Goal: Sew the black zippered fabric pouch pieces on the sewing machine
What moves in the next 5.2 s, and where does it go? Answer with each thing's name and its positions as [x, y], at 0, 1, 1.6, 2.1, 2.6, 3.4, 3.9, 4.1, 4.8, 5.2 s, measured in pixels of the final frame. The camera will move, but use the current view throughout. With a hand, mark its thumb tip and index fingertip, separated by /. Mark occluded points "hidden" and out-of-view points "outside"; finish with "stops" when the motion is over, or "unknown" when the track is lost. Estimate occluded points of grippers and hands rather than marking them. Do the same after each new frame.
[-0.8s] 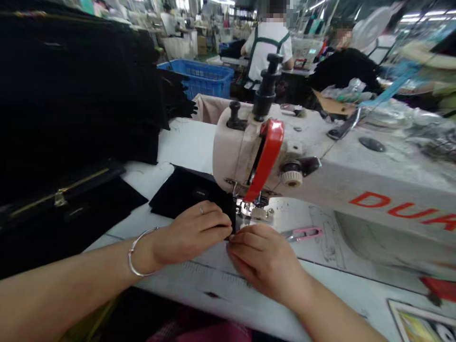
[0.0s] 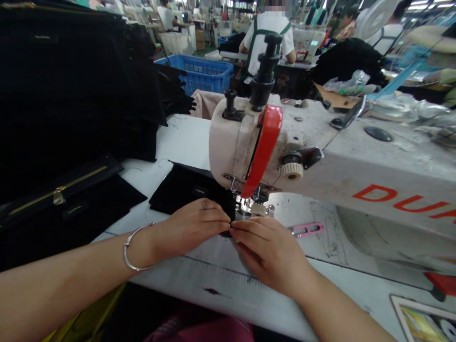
black zippered fabric pouch: [192, 193] [193, 171] [192, 170] [183, 246] [194, 257] [198, 245] [198, 244] [198, 243] [198, 239] [200, 230]
left hand: [222, 229]/[232, 230] [230, 198]/[231, 200] [231, 195]/[235, 196] [215, 207]/[230, 211] [222, 218]/[238, 217] [206, 303]/[223, 293] [204, 298]/[220, 295] [203, 293]/[220, 297] [196, 304]/[216, 296] [199, 288]/[218, 283]
right hand: [242, 245]/[231, 235] [239, 233]/[230, 216] [239, 234]/[230, 217] [237, 238]/[224, 220] [243, 238]/[229, 223] [230, 321]/[216, 309] [233, 324]/[219, 320] [231, 315]/[226, 318] [224, 302]/[217, 309] [223, 299]/[216, 289]

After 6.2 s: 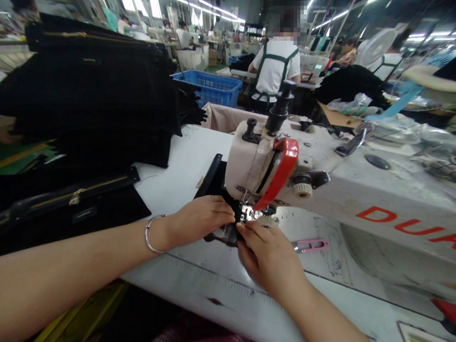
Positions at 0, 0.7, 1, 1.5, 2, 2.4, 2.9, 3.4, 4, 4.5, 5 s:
black zippered fabric pouch: [217, 188] [216, 174] [214, 174] [193, 204] [197, 222] [194, 226] [199, 207] [202, 189] [203, 191] [204, 185] [202, 184]
left hand: [229, 223]/[236, 223] [236, 206]/[241, 208] [236, 208]/[240, 211] [232, 227]/[241, 219] [221, 260]/[234, 245] [222, 266]/[237, 252] [228, 248]/[238, 237] [230, 224]/[238, 217] [232, 226]/[236, 224] [237, 213]/[239, 214] [237, 212]/[238, 214]
right hand: [244, 242]/[237, 227] [243, 237]/[237, 223] [242, 239]/[236, 223] [245, 239]/[237, 229] [246, 251]/[232, 242] [251, 251]/[237, 240] [253, 244]/[238, 231] [255, 235]/[245, 222] [246, 234]/[240, 233] [250, 230]/[242, 220] [250, 230]/[242, 220]

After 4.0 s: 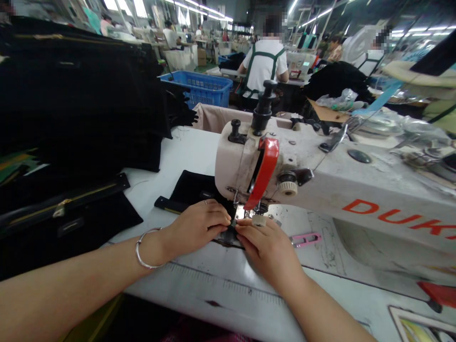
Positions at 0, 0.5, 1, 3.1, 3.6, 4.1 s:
black zippered fabric pouch: [69, 228] [69, 228] [69, 228] [69, 228] [61, 241] outside
left hand: [228, 226]/[232, 225] [232, 214]/[234, 215] [232, 213]/[233, 215] unknown
right hand: [242, 234]/[235, 233] [245, 230]/[237, 220] [245, 230]/[237, 220] unknown

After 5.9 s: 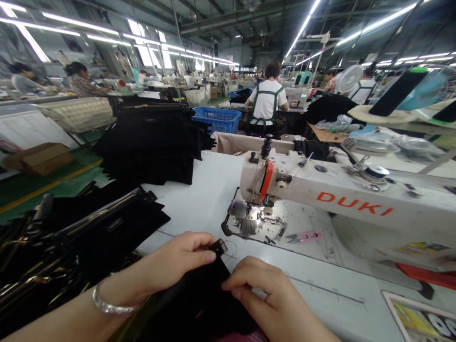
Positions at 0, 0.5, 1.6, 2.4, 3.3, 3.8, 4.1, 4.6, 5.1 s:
black zippered fabric pouch: [196, 299] [207, 208] [210, 215] [213, 214] [213, 210] [214, 210] [213, 210] [217, 198] [218, 191]
left hand: [218, 254]/[222, 255] [245, 200]/[245, 197] [242, 217]/[250, 214] [238, 228]/[248, 222] [239, 231]/[250, 229] [241, 233]/[248, 235] [240, 234]/[248, 236] [244, 220]/[249, 221] [248, 208]/[249, 211]
right hand: [242, 288]/[225, 292] [244, 228]/[237, 222] [249, 234]/[241, 227] [262, 221]/[263, 220] [251, 242]/[249, 241] [254, 243]/[250, 243] [254, 243]/[249, 241] [254, 240]/[249, 230] [254, 236]/[248, 227]

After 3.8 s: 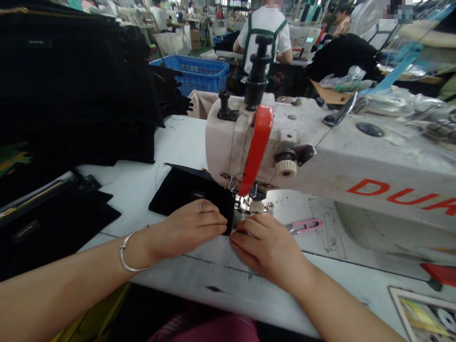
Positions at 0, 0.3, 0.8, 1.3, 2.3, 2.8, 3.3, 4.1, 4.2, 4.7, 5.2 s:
black zippered fabric pouch: [191, 195] [190, 194] [193, 178] [193, 169] [178, 235] [190, 253] [193, 241] [193, 241] [194, 239] [199, 228] [207, 201]
left hand: [219, 230]/[229, 232] [218, 231]/[229, 232] [224, 210]/[231, 210] [230, 194]/[233, 196] [218, 202]/[235, 205] [218, 211]/[238, 211] [189, 303]/[215, 291] [196, 301]/[211, 297] [197, 303]/[210, 299] [200, 286]/[220, 282] [212, 246]/[227, 245]
right hand: [236, 243]/[231, 241] [236, 243]/[229, 240] [238, 236]/[232, 223] [237, 232]/[230, 219] [263, 208]/[256, 207] [242, 231]/[228, 221] [220, 317]/[209, 302] [216, 311]/[208, 310] [216, 310]/[211, 310] [225, 298]/[216, 285] [231, 257]/[223, 246]

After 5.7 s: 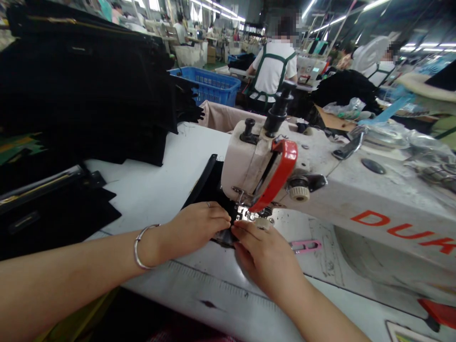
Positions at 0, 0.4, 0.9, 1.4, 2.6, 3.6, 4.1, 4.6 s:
black zippered fabric pouch: [212, 190] [212, 176] [211, 177] [188, 203] [188, 226] [196, 190] [199, 189] [199, 184]
left hand: [220, 226]/[232, 227] [229, 208]/[232, 213] [228, 207]/[232, 213] [222, 246]/[221, 227] [217, 267]/[231, 251] [229, 226]/[235, 220] [227, 221]/[233, 222] [231, 213]/[235, 216]
right hand: [240, 241]/[232, 230] [241, 231]/[236, 218] [242, 231]/[235, 218] [242, 235]/[235, 221] [246, 252]/[233, 254] [250, 234]/[240, 223] [243, 233]/[238, 230] [245, 228]/[236, 219]

